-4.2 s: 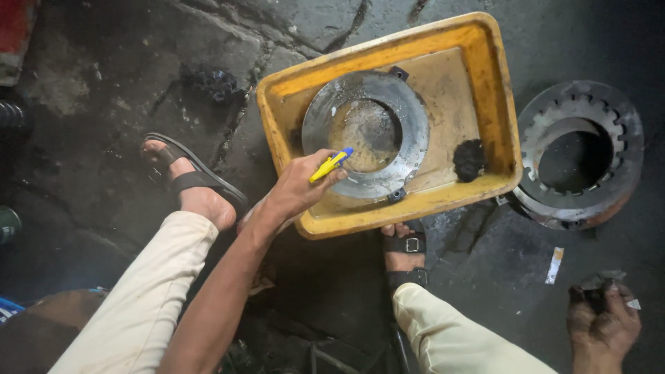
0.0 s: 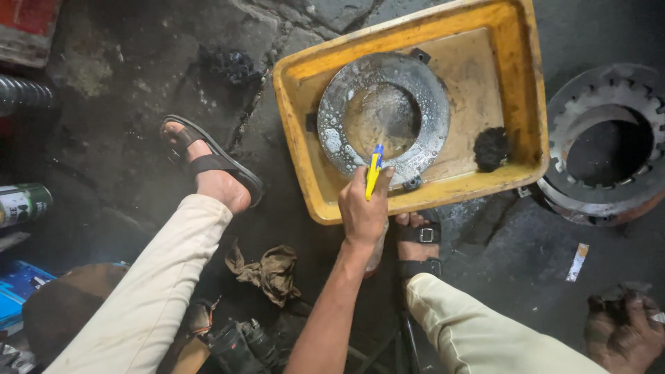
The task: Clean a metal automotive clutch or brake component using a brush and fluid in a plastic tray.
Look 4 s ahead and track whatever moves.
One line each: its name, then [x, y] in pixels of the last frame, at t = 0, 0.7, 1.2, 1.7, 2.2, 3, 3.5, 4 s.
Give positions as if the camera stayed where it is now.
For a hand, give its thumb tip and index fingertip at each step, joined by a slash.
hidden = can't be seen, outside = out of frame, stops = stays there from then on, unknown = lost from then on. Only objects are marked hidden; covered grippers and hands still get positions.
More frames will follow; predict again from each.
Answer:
clear spray bottle with red fluid and blue-yellow nozzle: [374, 223] [223, 197] [73, 84] [74, 84] [53, 77] stops
small dark abrasive scrubbing pad: [621, 301] [456, 134] [395, 84] [390, 73] [337, 110] [346, 76] [323, 139] [333, 140]
left hand: [391, 168]/[375, 174] [213, 197]/[185, 187] [20, 89]/[21, 89] [44, 90]/[31, 102] [278, 135]/[249, 129] [295, 140]/[273, 136] stops
right hand: [657, 335]/[657, 330] [455, 133]/[457, 123] [403, 94]/[398, 79] [381, 91]/[375, 78] [359, 104]/[353, 95] [338, 107]/[332, 99] [329, 141]/[322, 135] [342, 159]/[329, 151]

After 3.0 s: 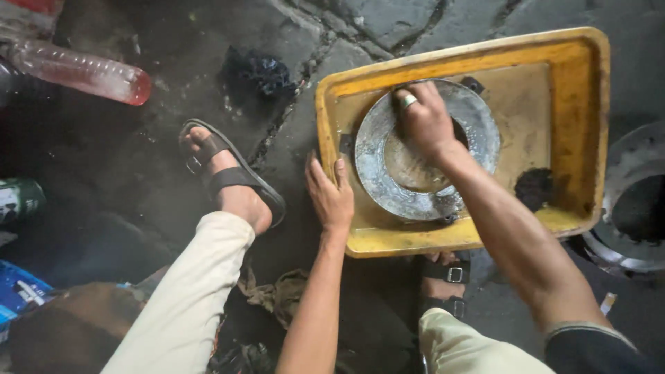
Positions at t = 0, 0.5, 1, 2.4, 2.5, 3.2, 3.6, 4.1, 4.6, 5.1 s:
small dark abrasive scrubbing pad: [400, 98] [364, 162] [376, 164] [410, 201] [453, 203] [442, 202] [473, 182] [484, 154] [481, 108] [480, 134]
right hand: [385, 129]/[380, 120] [370, 164]/[364, 157] [384, 185]/[370, 175] [419, 216]/[408, 204] [455, 216]/[443, 204] [445, 207]/[441, 196] [470, 182]/[468, 178] [484, 152]/[483, 141] [482, 113]/[481, 110] [475, 132]/[473, 122]

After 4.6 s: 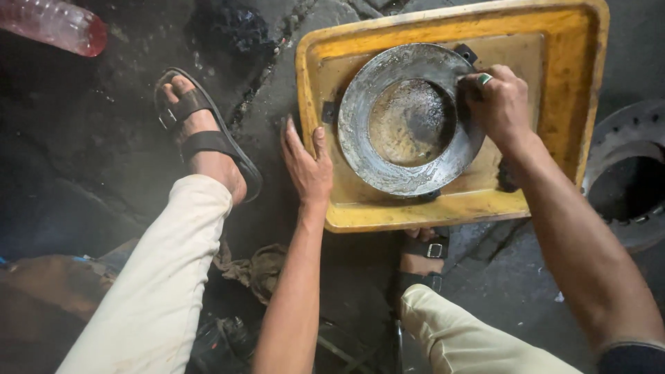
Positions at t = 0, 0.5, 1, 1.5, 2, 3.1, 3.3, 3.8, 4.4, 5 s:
small dark abrasive scrubbing pad: [470, 87] [467, 114] [464, 112] [459, 89] [429, 63] [425, 58] [442, 70] [444, 67] [410, 65] [458, 70]
left hand: [320, 130]/[288, 117] [322, 130]/[288, 118] [322, 131]/[288, 118] [324, 132]/[289, 120] [332, 133]/[294, 121] [316, 137]/[299, 127] [308, 138]/[295, 122] [312, 140]/[295, 121] [323, 140]/[300, 118] [329, 137]/[300, 117]
right hand: [471, 93]/[470, 90] [462, 112]/[461, 101] [462, 117]/[462, 102] [450, 94]/[450, 77] [438, 72]/[437, 62] [446, 61]/[444, 51] [446, 70]/[439, 53] [445, 70]/[440, 56] [429, 66]/[425, 53] [442, 73]/[440, 64]

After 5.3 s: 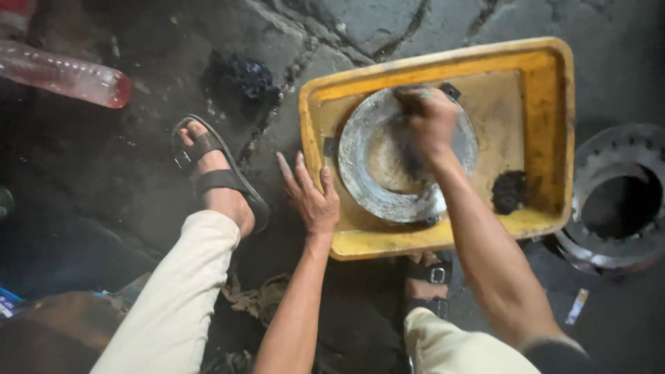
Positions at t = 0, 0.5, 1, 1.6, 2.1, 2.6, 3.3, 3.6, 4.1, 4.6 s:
small dark abrasive scrubbing pad: [410, 101] [539, 122] [510, 129] [471, 135] [431, 93] [431, 99] [441, 95] [431, 97] [415, 107] [428, 94]
right hand: [414, 103]/[407, 91] [546, 130]/[557, 110] [516, 142]/[529, 114] [474, 134]/[484, 129] [432, 92]/[436, 84] [434, 106]/[432, 92] [434, 95]/[438, 85] [432, 111]/[428, 93] [428, 115]/[424, 99] [436, 103]/[434, 89]

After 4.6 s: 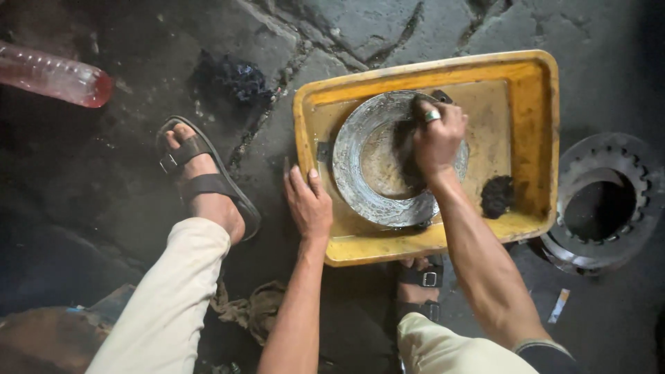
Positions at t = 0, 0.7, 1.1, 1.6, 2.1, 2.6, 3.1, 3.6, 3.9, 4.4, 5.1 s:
small dark abrasive scrubbing pad: [422, 107] [383, 138] [434, 104] [416, 116] [426, 104] [440, 101] [407, 112] [402, 116] [390, 122] [363, 145] [387, 115]
right hand: [429, 116]/[428, 103] [403, 131]/[398, 120] [423, 108]/[424, 100] [421, 127]/[414, 110] [418, 110]/[425, 96] [427, 100]/[432, 96] [411, 116]/[408, 104] [392, 126]/[388, 115] [381, 133]/[378, 120] [378, 143]/[373, 131] [388, 122]/[382, 110]

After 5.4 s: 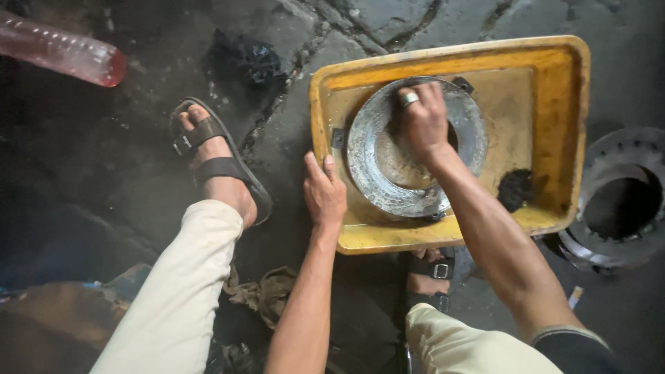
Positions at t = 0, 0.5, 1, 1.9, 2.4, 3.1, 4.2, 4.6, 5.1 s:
small dark abrasive scrubbing pad: [401, 99] [375, 117] [389, 108] [372, 133] [394, 108] [356, 131] [353, 127] [357, 122] [359, 116]
right hand: [400, 110]/[394, 96] [389, 118]/[382, 107] [383, 119]/[377, 109] [378, 134]/[372, 128] [391, 120]/[385, 113] [362, 139]/[357, 133] [355, 134]/[350, 127] [358, 140]/[345, 131] [360, 139]/[351, 131]

